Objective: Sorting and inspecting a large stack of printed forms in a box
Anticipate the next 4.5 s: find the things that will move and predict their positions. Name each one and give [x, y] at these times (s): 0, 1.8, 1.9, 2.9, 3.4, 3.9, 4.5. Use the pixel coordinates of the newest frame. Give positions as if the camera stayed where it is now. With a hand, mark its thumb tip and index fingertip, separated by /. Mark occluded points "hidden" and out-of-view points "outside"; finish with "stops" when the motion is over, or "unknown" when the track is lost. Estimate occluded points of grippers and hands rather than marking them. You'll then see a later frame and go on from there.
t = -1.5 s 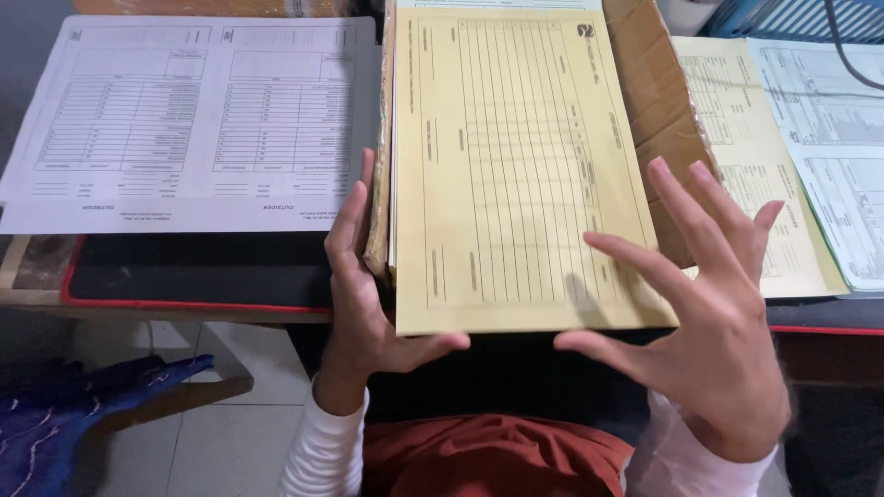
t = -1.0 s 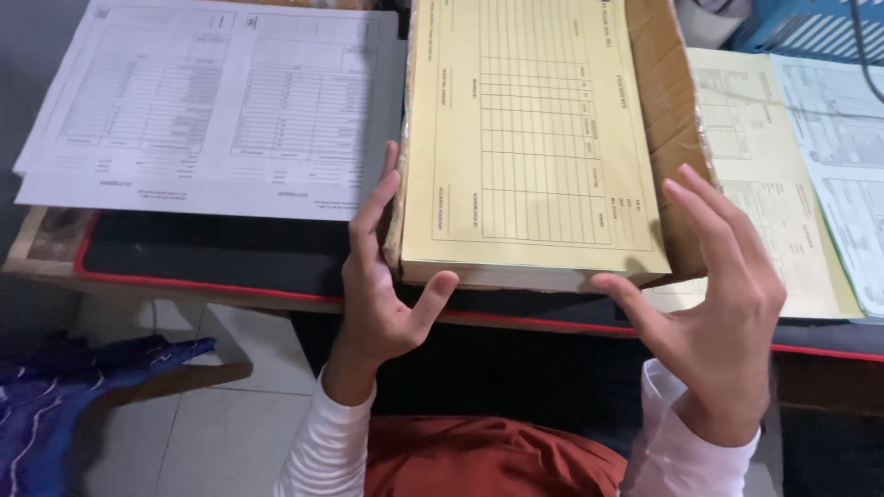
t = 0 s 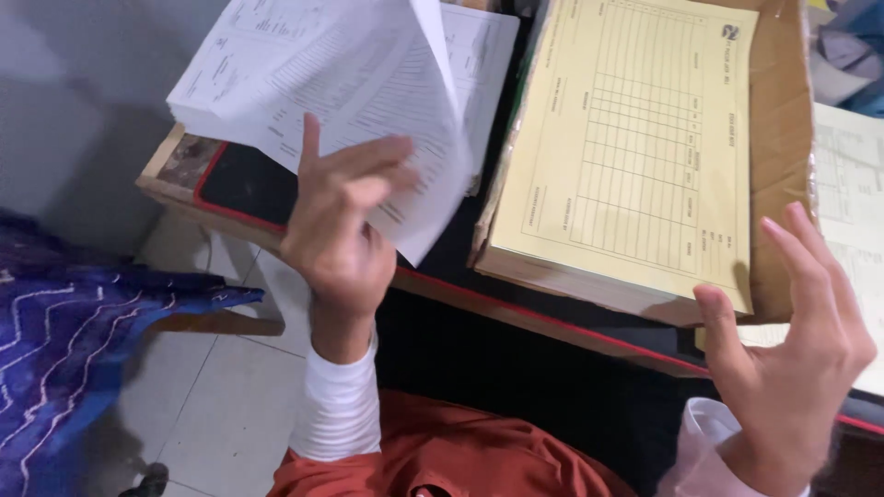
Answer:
white two-table Outsider form: [362, 104] [628, 134] stops
green two-part checklist form: outside outside outside hidden hidden [835, 234] [630, 173]
left hand: [397, 178]/[414, 186] [523, 262]/[493, 189] [524, 263]/[493, 189] [527, 275]/[498, 187] [534, 279]/[500, 187] [522, 281]/[488, 192] [475, 304]/[450, 185]

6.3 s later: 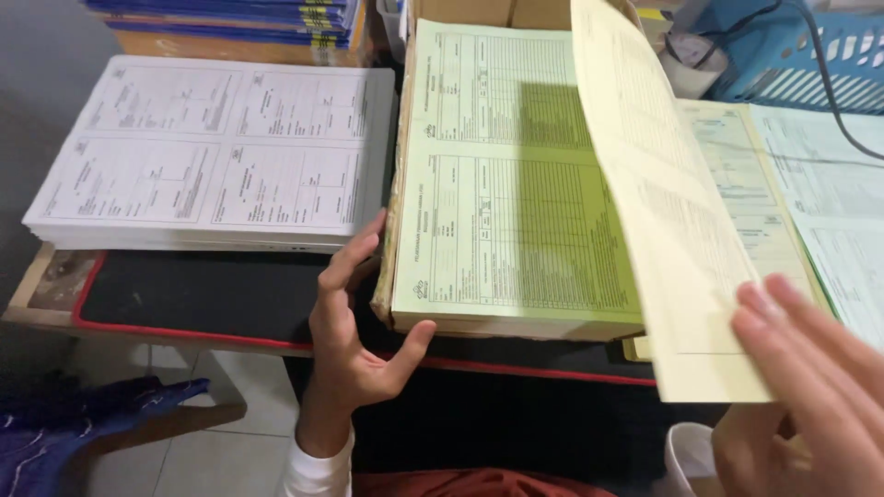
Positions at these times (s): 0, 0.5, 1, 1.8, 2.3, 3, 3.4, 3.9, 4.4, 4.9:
yellow two-table Outsider form: [663, 207] [515, 194] [515, 170] [522, 175] [522, 175] [522, 175] hidden hidden hidden hidden
white four-panel form: [221, 141] [221, 141] [221, 141] [218, 171] [335, 201] [543, 201] [524, 159] [530, 169] stops
green two-part checklist form: [843, 214] [843, 214] [843, 214] [843, 214] [843, 214] [843, 214] [843, 214] [883, 240] outside [673, 237]
left hand: [431, 320]/[372, 242] [438, 373]/[352, 235] [420, 320]/[363, 254] [308, 265]/[332, 243] [390, 312]/[398, 302] [437, 363]/[480, 325] [433, 309]/[348, 234] [423, 323]/[358, 242] [426, 310]/[361, 234] [415, 324]/[362, 241]
right hand: [741, 391]/[753, 321] [506, 348]/[470, 306] [597, 325]/[643, 276] [630, 314]/[671, 259] [660, 326]/[686, 253] [608, 366]/[642, 332] [596, 348]/[673, 263] [880, 397]/outside outside [627, 365]/[587, 340]

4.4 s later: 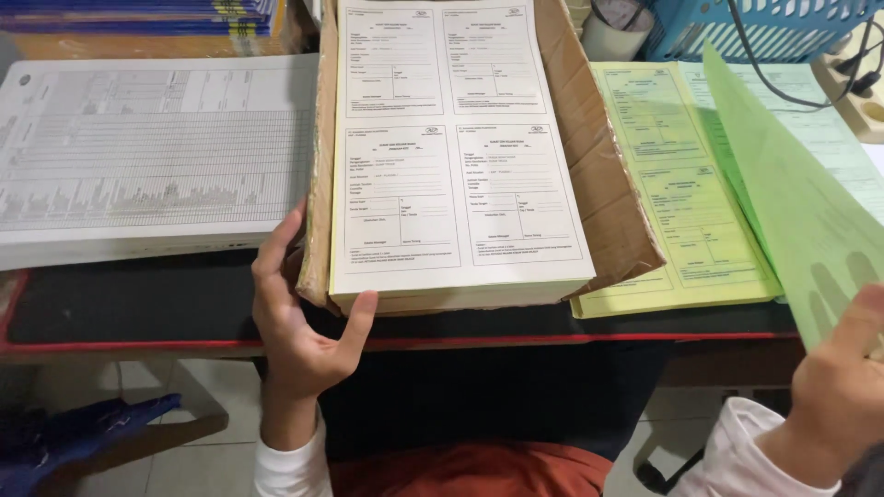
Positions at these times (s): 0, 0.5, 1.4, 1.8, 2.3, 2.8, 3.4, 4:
green two-part checklist form: [801, 200] [567, 183] [441, 142] [446, 139] [446, 139] [446, 139] [446, 139] hidden
yellow four-panel form: [670, 179] [670, 179] [670, 179] [670, 179] [671, 180] [634, 155] [380, 171] [418, 136]
left hand: [369, 289]/[290, 217] [356, 303]/[290, 224] [368, 295]/[293, 227] [363, 296]/[297, 228] [362, 290]/[298, 224] [359, 298]/[298, 228] [361, 317]/[285, 220] [371, 293]/[296, 222]
right hand: [879, 290]/[871, 306] [537, 311]/[501, 293] [555, 287]/[596, 232] [621, 332]/[661, 260] [679, 285]/[685, 293] [766, 362]/[730, 289] [416, 361]/[395, 315] [532, 293]/[621, 207]

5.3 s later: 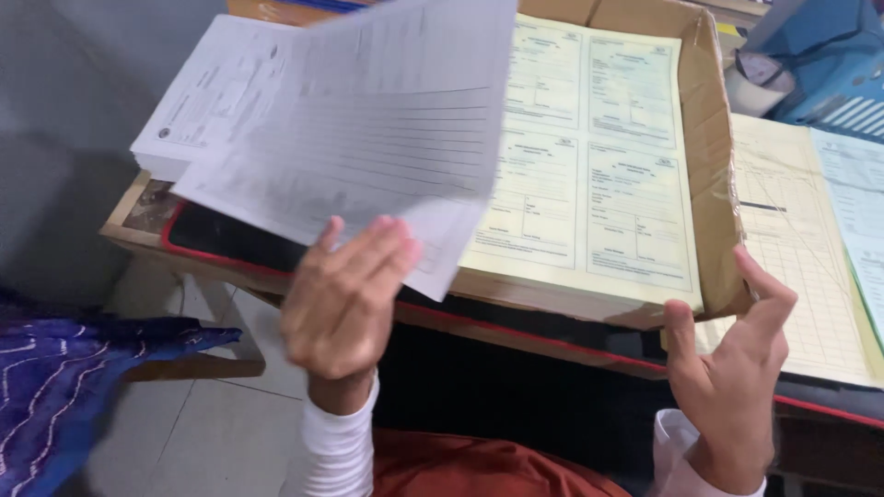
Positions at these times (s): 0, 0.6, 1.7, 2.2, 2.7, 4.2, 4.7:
white dense grid form: [373, 138] [637, 197] [623, 63] stops
green docket form: [856, 221] [856, 221] hidden hidden [767, 253] [609, 162] [609, 162]
yellow grid form with black bar: [794, 242] [794, 242] [794, 242] [794, 242] [794, 242] [811, 262] [861, 266]
left hand: [400, 267]/[414, 253] [530, 306]/[542, 299] [491, 287]/[453, 223] [487, 290]/[447, 216] [491, 290]/[456, 224] [481, 296]/[443, 218] [489, 307]/[444, 217]
right hand: [681, 304]/[746, 260] [684, 347]/[680, 363] unknown

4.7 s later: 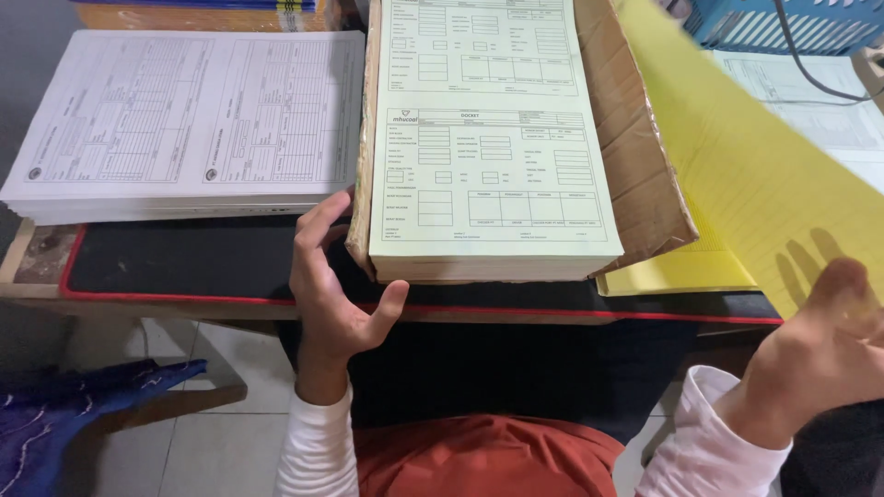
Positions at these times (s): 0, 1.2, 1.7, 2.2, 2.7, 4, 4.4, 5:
yellow grid form with black bar: [760, 173] [519, 182] [517, 183] [486, 168] [474, 159] stops
white two-part form with round logos: [191, 110] [191, 110] [191, 110] [191, 110] [191, 110] [194, 170] [214, 202] [575, 183]
left hand: [403, 286]/[338, 204] [432, 270]/[443, 276] [434, 309]/[426, 308] [419, 297]/[423, 308] [445, 351]/[328, 228] [303, 240]/[305, 202] [242, 300]/[264, 291] [451, 297]/[454, 300]
right hand: [857, 262]/[847, 314] [559, 288]/[537, 291] [489, 346]/[485, 316] [577, 329]/[607, 270] [588, 334]/[651, 229] [576, 273]/[611, 226] [584, 259]/[619, 211] [637, 263]/[752, 282]

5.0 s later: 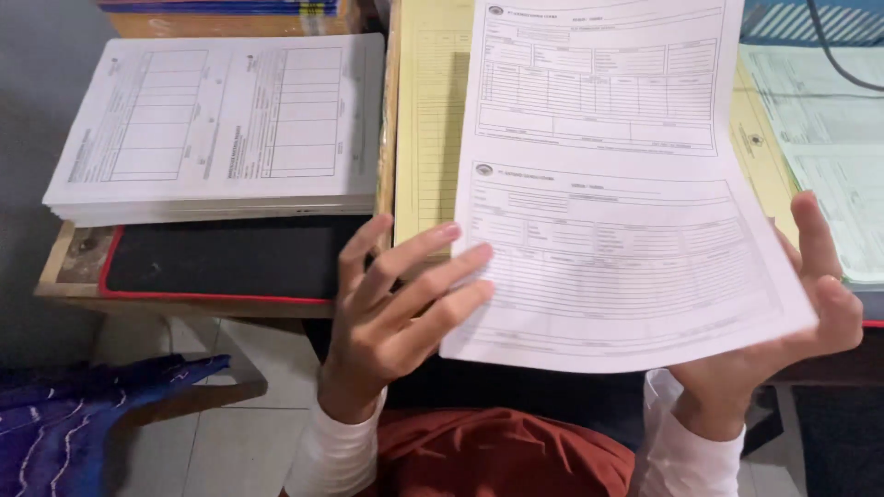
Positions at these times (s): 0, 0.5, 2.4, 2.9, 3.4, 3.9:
white two-part form with round logos: [608, 173] [524, 164] [519, 121] stops
green two-part checklist form: [829, 152] [829, 152] [810, 173] [589, 154] [469, 139] [502, 129]
left hand: [482, 286]/[484, 289] [457, 299]/[440, 274] [437, 275]/[374, 192] [446, 279]/[373, 193] [450, 301]/[365, 190] [426, 248]/[392, 209]
right hand: [667, 254]/[793, 271] [602, 321]/[642, 251] outside [504, 244]/[475, 265] [506, 336]/[559, 235] [557, 241]/[617, 154]

